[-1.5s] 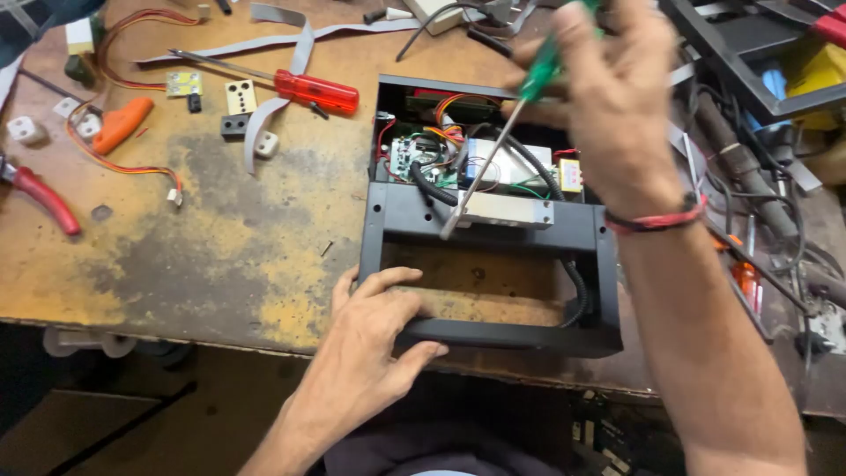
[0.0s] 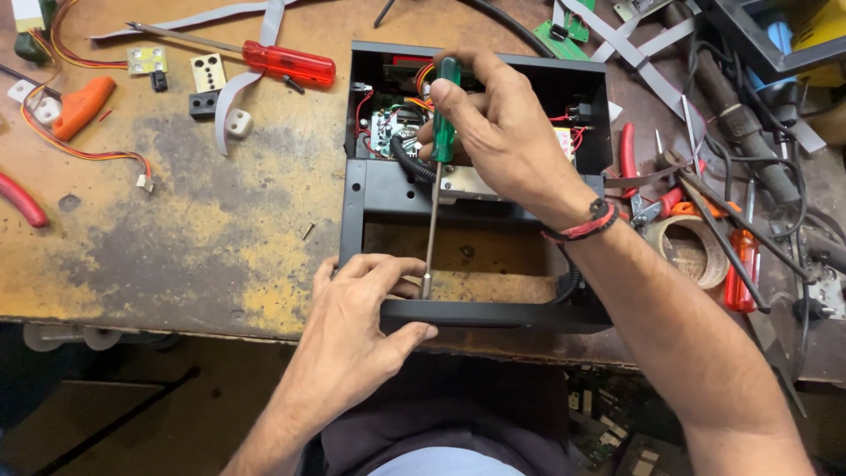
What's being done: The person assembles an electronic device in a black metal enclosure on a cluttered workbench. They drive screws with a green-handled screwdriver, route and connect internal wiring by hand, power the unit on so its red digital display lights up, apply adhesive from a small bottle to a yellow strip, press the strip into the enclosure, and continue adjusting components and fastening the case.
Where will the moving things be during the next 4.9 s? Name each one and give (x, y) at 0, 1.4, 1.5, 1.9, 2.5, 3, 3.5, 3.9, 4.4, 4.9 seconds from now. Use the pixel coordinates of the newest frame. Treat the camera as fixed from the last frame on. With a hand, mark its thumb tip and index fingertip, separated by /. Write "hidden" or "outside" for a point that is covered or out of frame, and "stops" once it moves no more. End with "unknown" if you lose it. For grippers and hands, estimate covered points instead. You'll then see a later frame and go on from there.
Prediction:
green-handled screwdriver: (440, 161) (440, 166) (440, 167) (436, 164) (437, 171) (436, 172) (435, 171) (435, 177) (429, 177) (427, 175)
left hand: (429, 334)/(423, 269) (429, 286)/(422, 291) (431, 285)/(422, 291) (427, 283)/(421, 287) (446, 346)/(424, 281) (440, 339)/(420, 259) (439, 343)/(417, 260) (440, 345)/(416, 251) (444, 343)/(414, 275) (444, 343)/(412, 282)
right hand: (438, 87)/(432, 65) (432, 100)/(425, 68) (429, 101)/(420, 69) (431, 99)/(417, 61) (433, 94)/(416, 71) (428, 112)/(420, 71) (434, 108)/(421, 65) (421, 123)/(412, 81) (401, 124)/(395, 85) (402, 118)/(398, 84)

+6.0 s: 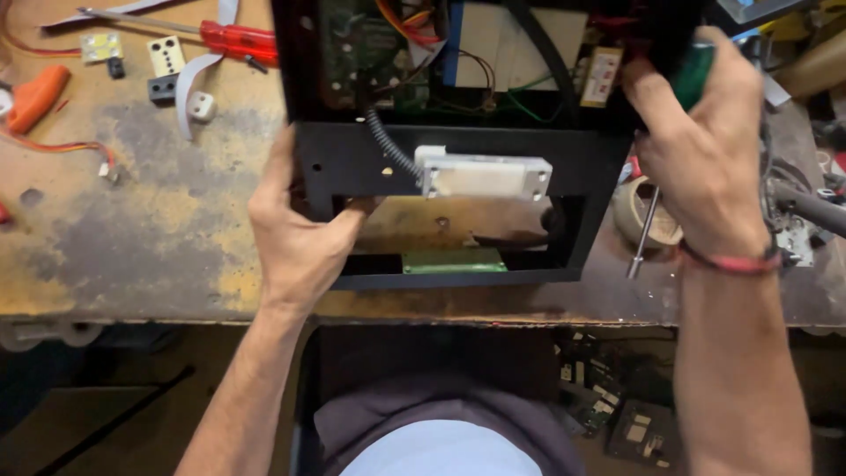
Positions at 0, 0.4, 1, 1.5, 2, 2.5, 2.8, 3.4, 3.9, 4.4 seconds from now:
black metal electronics enclosure: (463, 132) (465, 168) (463, 145) (480, 140) (477, 149) (445, 130) (456, 129) (458, 124) (460, 127) (457, 132)
green-handled screwdriver: (668, 145) (740, 197) (716, 178) (677, 160) (679, 164) (704, 202) (623, 206) (618, 187) (585, 148) (565, 154)
left hand: (370, 189)/(323, 116) (354, 217)/(299, 168) (332, 205)/(293, 147) (390, 219)/(318, 131) (348, 222)/(344, 164) (325, 189)/(307, 140) (330, 187)/(313, 134) (334, 188)/(316, 144) (337, 187)/(329, 159) (333, 190)/(327, 159)
right hand: (637, 74)/(639, 72) (691, 132)/(695, 129) (663, 114)/(661, 102) (643, 116)/(626, 115) (642, 116)/(624, 130) (752, 175)/(758, 125) (665, 181)/(729, 129) (665, 150)/(712, 106) (616, 100)/(665, 32) (574, 111)/(618, 59)

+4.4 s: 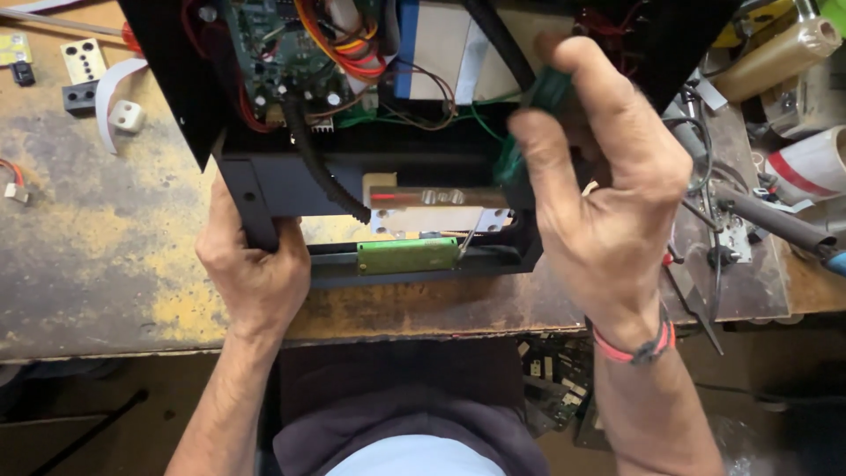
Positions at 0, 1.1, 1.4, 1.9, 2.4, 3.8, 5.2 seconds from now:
black metal electronics enclosure: (407, 135) (405, 129) (405, 126) (406, 124) (410, 124) (405, 113) (416, 108)
green-handled screwdriver: (513, 161) (520, 145) (525, 147) (514, 141) (509, 148) (540, 98) (616, 149)
left hand: (276, 200)/(266, 167) (271, 197)/(264, 165) (272, 192)/(258, 154) (268, 194)/(250, 137) (272, 191)/(252, 140) (273, 202)/(222, 132) (278, 173)/(273, 109)
right hand: (520, 117)/(560, 64) (551, 114)/(586, 42) (527, 114)/(571, 41) (523, 94)/(571, 28) (516, 117)/(569, 28) (622, 82)/(593, 40) (561, 73)/(542, 55)

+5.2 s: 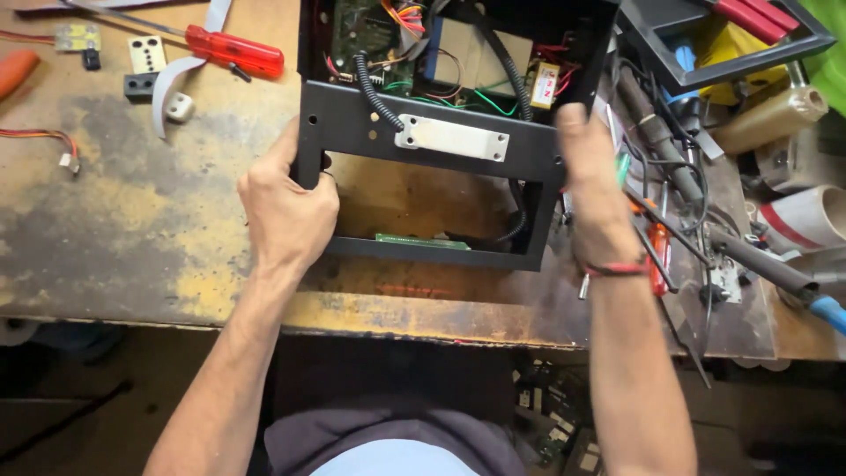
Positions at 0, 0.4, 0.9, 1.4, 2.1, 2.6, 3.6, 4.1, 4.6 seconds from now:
black metal electronics enclosure: (443, 126) (439, 164) (429, 212) (401, 181) (396, 185) (393, 185) (398, 186) (393, 186) (386, 176)
green-handled screwdriver: (617, 178) (614, 184) (607, 172) (570, 187) (575, 174) (572, 168) (568, 216) (576, 169) (583, 169)
left hand: (313, 170)/(317, 113) (314, 225)/(317, 163) (379, 305)/(303, 244) (455, 252)/(461, 237) (514, 217)/(502, 211) (514, 223)/(502, 213) (534, 209)/(523, 208) (527, 208)/(512, 206) (525, 213)/(500, 232)
right hand: (573, 107)/(556, 91) (557, 150)/(542, 164) (519, 146)/(535, 170) (509, 178)/(533, 165) (528, 193)/(540, 185) (534, 190)/(551, 182) (533, 200)/(560, 181) (533, 189)/(530, 162) (542, 179)/(540, 161)

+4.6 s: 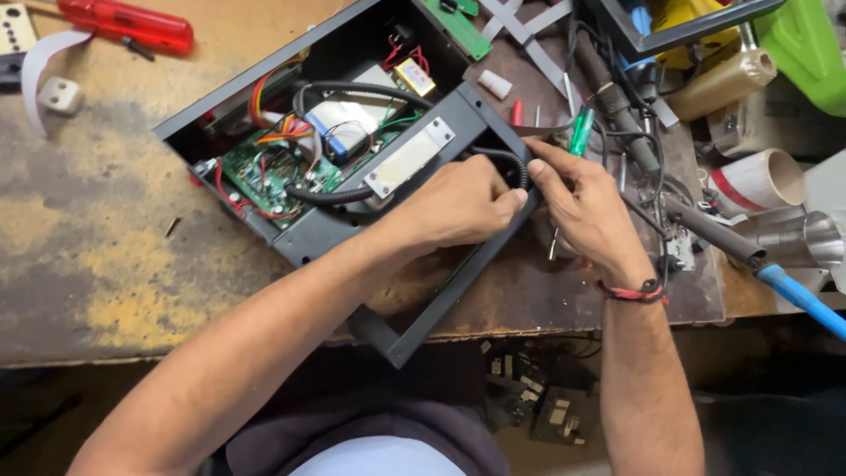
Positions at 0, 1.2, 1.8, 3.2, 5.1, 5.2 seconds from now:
black metal electronics enclosure: (368, 169) (387, 178) (392, 180) (397, 178) (424, 182) (412, 175)
green-handled screwdriver: (576, 152) (609, 124) stops
thin white cable tie: hidden hidden hidden hidden outside (475, 24)
left hand: (522, 202)/(494, 223) (505, 268)/(474, 241) (498, 276)/(471, 177) (488, 278)/(506, 181) (515, 302)/(507, 272) (510, 294)/(505, 270)
right hand: (535, 164)/(530, 144) (514, 265)/(496, 203) (513, 280)/(490, 229) (503, 288)/(494, 241) outside outside

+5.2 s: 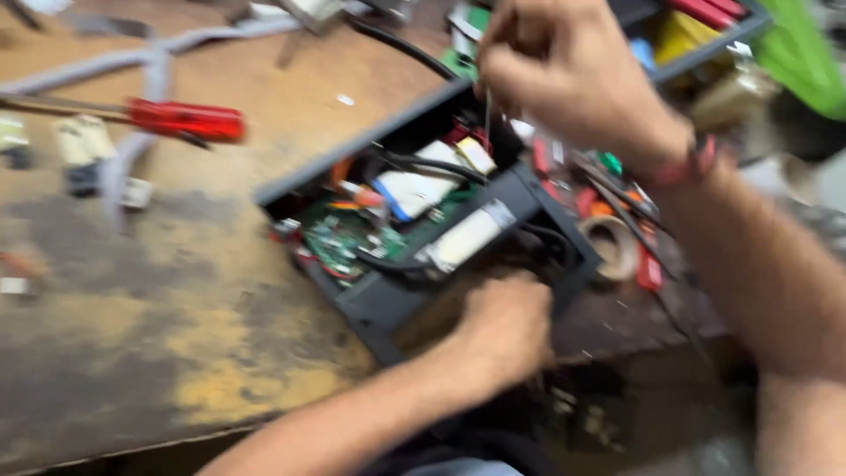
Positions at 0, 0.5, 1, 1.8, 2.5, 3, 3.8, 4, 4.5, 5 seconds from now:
black metal electronics enclosure: (430, 238) (412, 253) (402, 249) (374, 230) (399, 211) (395, 218) (427, 216) (465, 202) (494, 194) (457, 192)
thin white cable tie: (488, 112) (626, 273) (542, 326) (571, 213) (575, 222) (564, 229) (564, 240) (583, 255) (594, 246) (567, 230)
left hand: (540, 346)/(530, 320) (520, 397)/(513, 325) (311, 288)/(224, 250) (474, 290)/(462, 239) (549, 170)/(555, 165) (319, 242)/(282, 186) (413, 204)/(325, 118) (481, 186)/(384, 92) (513, 174)/(416, 121) (439, 189)/(344, 115)
right hand: (492, 60)/(486, 69) (636, 249)/(634, 233) (555, 279)/(545, 271) (615, 174)/(616, 165) (615, 210)/(631, 199) (604, 227)/(615, 226) (592, 248)/(609, 242) (595, 265)/(612, 261) (593, 259)/(609, 253) (567, 244)/(578, 239)

